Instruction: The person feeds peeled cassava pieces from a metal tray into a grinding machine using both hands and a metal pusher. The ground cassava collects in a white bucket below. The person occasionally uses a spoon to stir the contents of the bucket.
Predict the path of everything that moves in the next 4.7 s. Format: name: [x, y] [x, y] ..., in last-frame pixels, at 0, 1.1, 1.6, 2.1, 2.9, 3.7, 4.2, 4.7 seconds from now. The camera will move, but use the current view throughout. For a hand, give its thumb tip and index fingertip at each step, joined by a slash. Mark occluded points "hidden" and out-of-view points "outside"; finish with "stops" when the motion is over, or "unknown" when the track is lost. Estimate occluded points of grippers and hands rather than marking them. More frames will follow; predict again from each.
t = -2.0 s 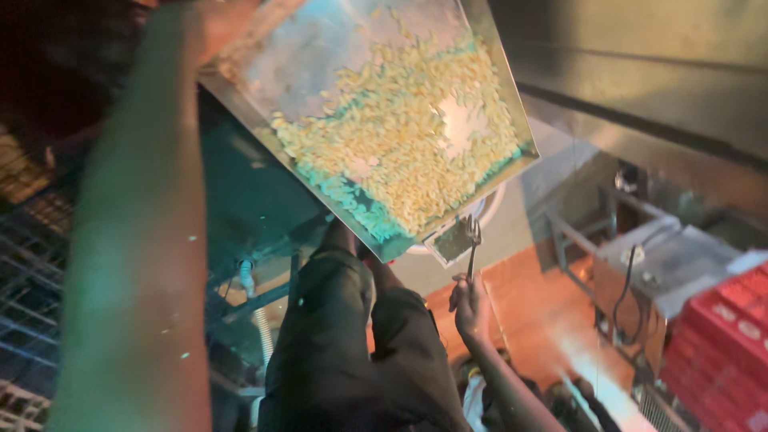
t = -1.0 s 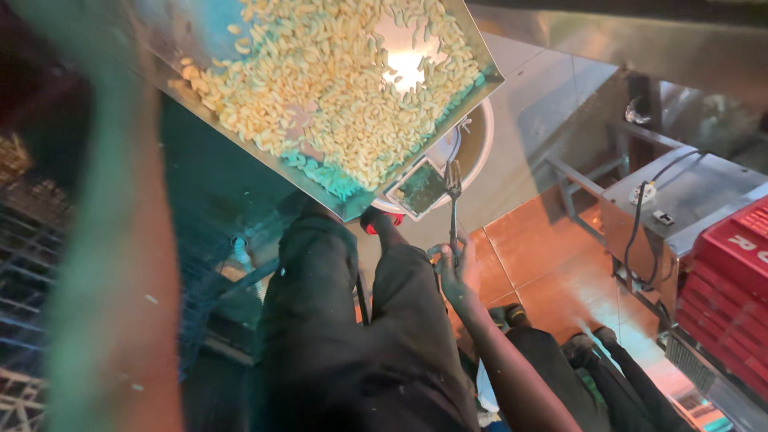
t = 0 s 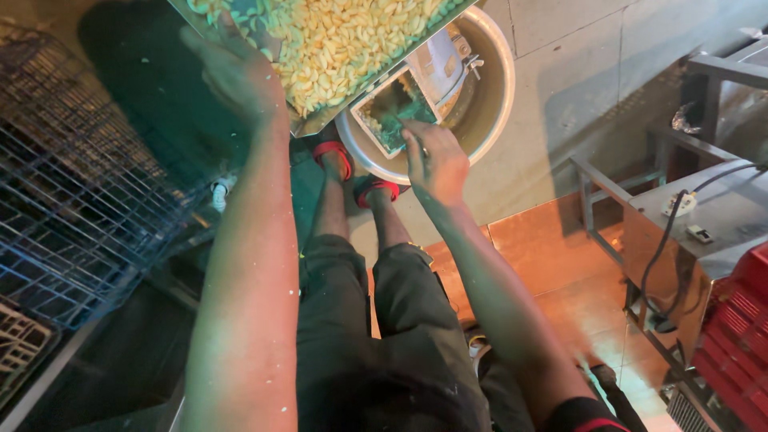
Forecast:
metal fork: [415, 137] [418, 143] [409, 154] [405, 152] [426, 140] [415, 147] [427, 133] [454, 115]
left hand: [225, 23]/[204, 27] [228, 23]/[195, 27] [223, 21]/[200, 30] [229, 24]/[209, 37] [235, 27]/[203, 25] [225, 27]/[204, 42] [238, 32]/[203, 32] [229, 27]/[177, 29]
right hand: [409, 138]/[408, 127] [430, 173]/[413, 149] [434, 193]/[412, 179] [434, 182]/[410, 172] [435, 156]/[436, 153] [432, 154]/[427, 142] [438, 131]/[436, 117] [449, 164]/[451, 145]

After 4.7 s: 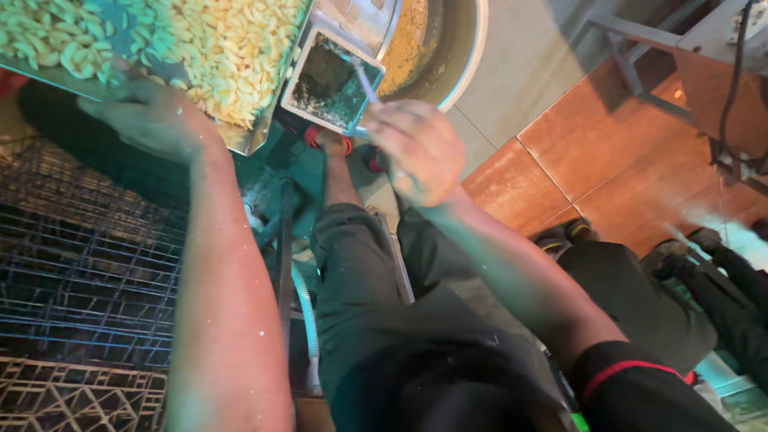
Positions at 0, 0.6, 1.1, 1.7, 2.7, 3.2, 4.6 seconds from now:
metal fork: [368, 90] [347, 108] [342, 114] [373, 93] [406, 134] [411, 147] [264, 108]
left hand: [119, 67]/[75, 88] [116, 70]/[77, 88] [120, 59]/[79, 92] [113, 63]/[86, 84] [113, 69]/[90, 94] [123, 70]/[105, 99] outside
right hand: [383, 145]/[375, 126] [393, 170]/[370, 162] [384, 157]/[362, 149] [416, 134]/[398, 118] [419, 158]/[418, 141] [398, 165]/[401, 158] [294, 112]/[285, 99]

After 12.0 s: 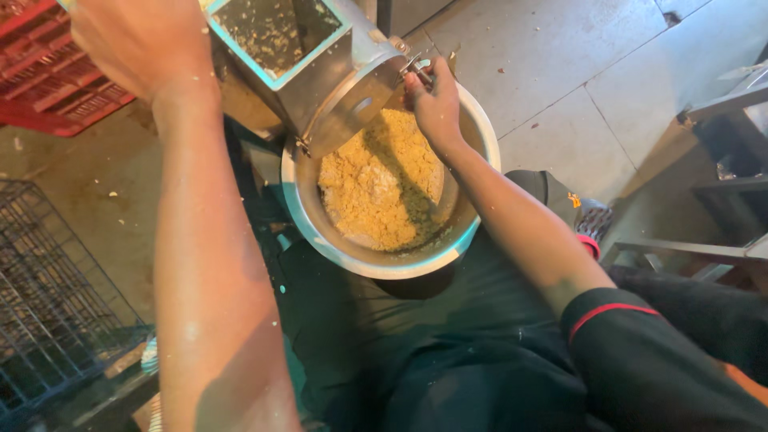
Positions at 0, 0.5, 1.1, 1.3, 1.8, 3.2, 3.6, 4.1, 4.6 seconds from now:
metal fork: hidden hidden outside outside outside outside outside outside [313, 277]
round hinged metal grinder cover: [355, 108] [355, 108] [355, 108] [355, 108] [355, 108] [355, 108] [355, 108] [323, 174] [285, 266]
metal wing-nut latch: [418, 67] [399, 84] [399, 86] [397, 87] [392, 82] [399, 85] stops
right hand: [412, 74]/[418, 76] [427, 84]/[426, 81] [416, 94]/[417, 83] [418, 84]/[408, 83] [385, 111]/[396, 108] [417, 111]/[424, 100] [442, 63]/[469, 39] [376, 173]/[395, 150] [355, 293]/[354, 276]

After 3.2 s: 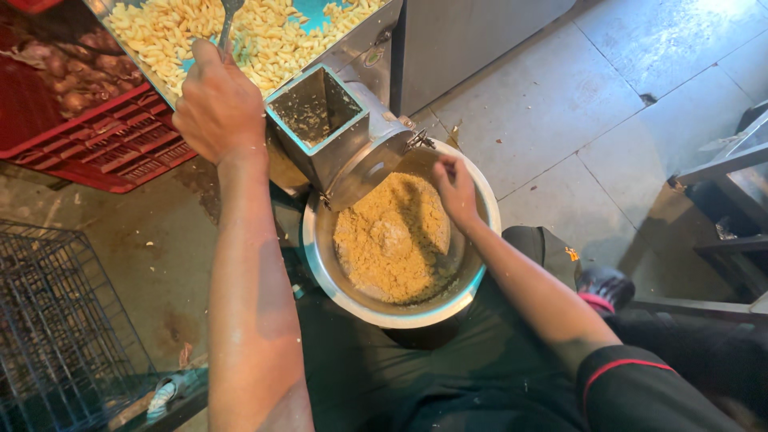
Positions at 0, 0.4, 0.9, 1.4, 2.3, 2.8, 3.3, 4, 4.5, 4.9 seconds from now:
metal fork: [224, 34] [226, 30] [187, 35] [350, 295] [386, 282] [368, 288] [367, 312] [354, 278] [375, 249] [388, 176]
round hinged metal grinder cover: [372, 169] [372, 169] [360, 212] [330, 279] [320, 297] [337, 293] [335, 274] [341, 276] [328, 278] [323, 276]
left hand: [225, 47]/[207, 58] [224, 49]/[205, 53] [184, 40]/[170, 46] [358, 228]/[365, 221] [321, 311]/[298, 247] [339, 307]/[315, 244] [340, 275]/[318, 235] [338, 279]/[312, 239] [326, 279]/[301, 237] [322, 280]/[299, 232]
right hand: [436, 167]/[442, 159] [456, 128]/[477, 111] [403, 214]/[418, 194] [383, 320]/[382, 304] [410, 315]/[401, 298] [385, 315]/[379, 306] [385, 326]/[376, 332] [369, 298]/[367, 297] [394, 268]/[388, 257] [424, 192]/[401, 179]

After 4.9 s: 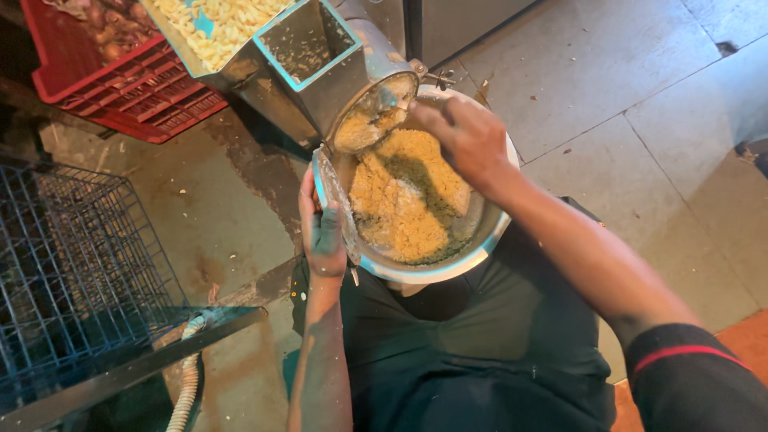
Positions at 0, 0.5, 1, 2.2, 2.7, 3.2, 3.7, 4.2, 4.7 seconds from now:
metal fork: [404, 106] [403, 158] [396, 122] [378, 94] [380, 110] [367, 122] [364, 111] [388, 126] [359, 130]
round hinged metal grinder cover: [335, 204] [329, 201] [317, 199] [307, 197] [306, 198] [304, 193] [309, 194] stops
left hand: [332, 204]/[314, 164] [325, 206]/[305, 164] [321, 204]/[299, 165] [311, 201]/[289, 163] [307, 205]/[285, 162] [311, 201]/[289, 161] stops
right hand: [444, 125]/[417, 107] [427, 175]/[422, 163] [402, 138]/[392, 123] [407, 123]/[383, 96] [394, 133]/[390, 121] [380, 140]/[375, 125] [375, 113]/[371, 108] [412, 140]/[405, 131] [369, 127]/[364, 126]

